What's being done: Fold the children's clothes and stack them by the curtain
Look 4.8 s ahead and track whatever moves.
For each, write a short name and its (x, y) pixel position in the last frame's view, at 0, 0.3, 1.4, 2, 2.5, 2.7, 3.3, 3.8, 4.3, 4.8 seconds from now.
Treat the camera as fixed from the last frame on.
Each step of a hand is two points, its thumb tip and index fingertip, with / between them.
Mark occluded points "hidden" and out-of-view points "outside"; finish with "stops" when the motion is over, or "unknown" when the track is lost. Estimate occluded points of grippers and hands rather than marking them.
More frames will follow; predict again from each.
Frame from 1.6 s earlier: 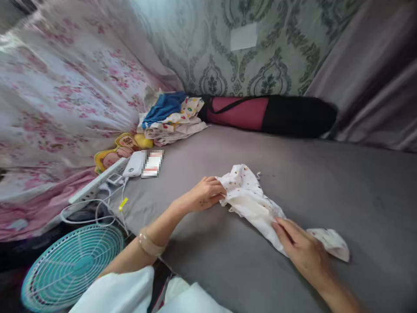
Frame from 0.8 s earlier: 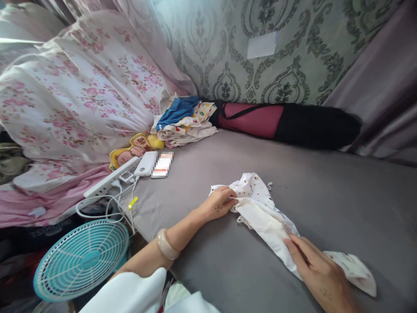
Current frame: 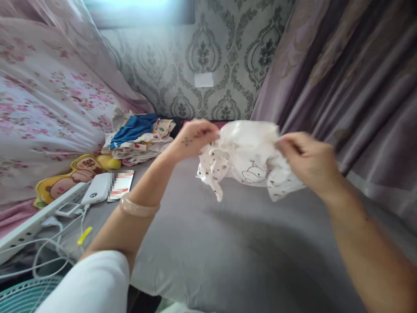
white printed baby shirt: (246, 156) (245, 160) (250, 153) (246, 166) (249, 166) (252, 162) (248, 190) (232, 207) (232, 203) (231, 197)
left hand: (217, 137)/(217, 138) (217, 133)/(217, 136) (216, 125)/(218, 127) (224, 136)/(220, 144) (221, 139)/(218, 142) (218, 130)/(217, 136) (196, 127)/(198, 121) (213, 173)/(210, 177) (216, 169)/(212, 173) (214, 166)/(210, 168)
right hand: (283, 142)/(277, 142) (282, 133)/(279, 135) (282, 126)/(279, 131) (294, 134)/(288, 137) (295, 138)/(293, 137) (301, 135)/(298, 133) (345, 156)/(321, 149) (260, 177)/(259, 181) (254, 177)/(256, 181) (250, 172)/(252, 175)

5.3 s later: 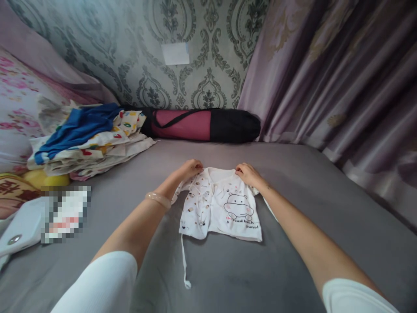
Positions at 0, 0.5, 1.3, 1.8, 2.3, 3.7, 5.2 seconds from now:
left hand: (203, 170)/(203, 171) (203, 169)/(202, 169) (175, 199)/(168, 200) (171, 197)/(163, 198) (156, 170)/(155, 167) (210, 209)/(210, 212) (195, 217)/(193, 223)
right hand: (236, 171)/(235, 172) (236, 170)/(235, 170) (274, 207)/(282, 209) (293, 183)/(293, 181) (290, 188)/(289, 184) (229, 205)/(227, 207) (216, 180)/(216, 180)

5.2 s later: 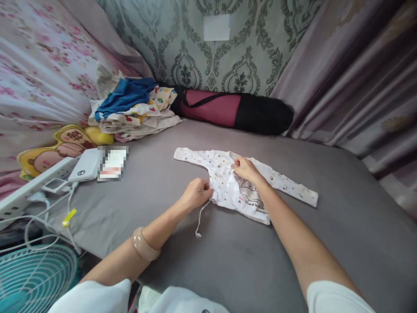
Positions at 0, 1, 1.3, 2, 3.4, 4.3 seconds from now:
left hand: (211, 190)/(208, 194) (211, 169)/(210, 172) (229, 164)/(238, 165) (234, 158)/(237, 157) (240, 164)/(240, 163) (204, 197)/(201, 187)
right hand: (235, 164)/(234, 164) (241, 160)/(237, 159) (242, 169)/(237, 166) (240, 169)/(239, 168) (232, 196)/(224, 191) (264, 218)/(264, 208)

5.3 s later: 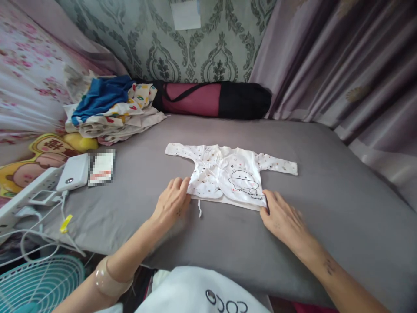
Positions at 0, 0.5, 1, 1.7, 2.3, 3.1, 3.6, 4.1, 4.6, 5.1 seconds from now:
white printed baby shirt: (227, 175) (226, 173) (227, 173) (228, 176) (226, 175) (228, 165) stops
left hand: (186, 194)/(191, 182) (211, 195)/(212, 196) (218, 172)/(219, 178) (221, 153)/(224, 154) (210, 147)/(209, 148) (219, 142)/(221, 140) (252, 156)/(251, 150) (252, 159)/(249, 150) (252, 192)/(250, 194) (233, 176)/(235, 177)
right hand: (267, 205)/(262, 196) (231, 190)/(227, 193) (232, 174)/(230, 180) (233, 157)/(228, 156) (239, 151)/(238, 150) (283, 148)/(281, 152) (295, 153)/(295, 154) (295, 161)/(295, 161) stops

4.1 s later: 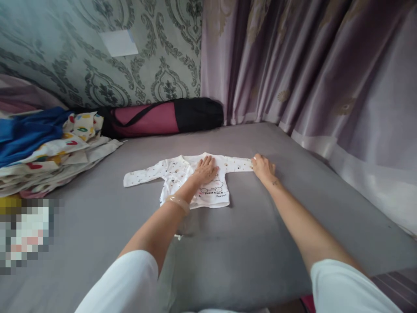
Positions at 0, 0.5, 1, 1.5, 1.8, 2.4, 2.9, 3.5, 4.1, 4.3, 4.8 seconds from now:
left hand: (217, 168)/(214, 160) (220, 204)/(220, 206) (199, 193)/(202, 193) (188, 202)/(196, 201) (184, 205)/(193, 206) (225, 208)/(219, 202) (207, 201)/(207, 200) (152, 202)/(154, 204) (160, 209)/(162, 201) (162, 210)/(168, 206) (152, 188)/(155, 194)
right hand: (253, 160)/(254, 160) (252, 160)/(255, 159) (252, 160)/(255, 160) (252, 160)/(255, 160) (252, 160)/(256, 159) (253, 159)/(256, 159) (254, 158)/(256, 159) (189, 181)/(186, 180) (168, 188)/(170, 174) stops

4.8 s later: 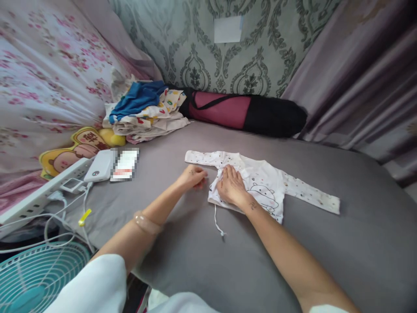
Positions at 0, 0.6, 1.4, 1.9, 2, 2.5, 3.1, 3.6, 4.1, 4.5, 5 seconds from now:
left hand: (208, 174)/(208, 180) (215, 165)/(214, 167) (193, 153)/(189, 154) (188, 145)/(187, 143) (188, 147)/(187, 146) (219, 157)/(220, 149) (250, 170)/(248, 169) (247, 168)/(247, 165) (212, 160)/(206, 152) (197, 156)/(191, 149) (236, 187)/(235, 172)
right hand: (221, 181)/(226, 168) (219, 179)/(223, 166) (223, 159)/(222, 155) (216, 160)/(222, 153) (216, 160)/(221, 153) (257, 155)/(261, 148) (258, 172)/(268, 163) (261, 169)/(268, 163) (286, 185)/(290, 176) (312, 193)/(320, 186) (262, 190)/(264, 175)

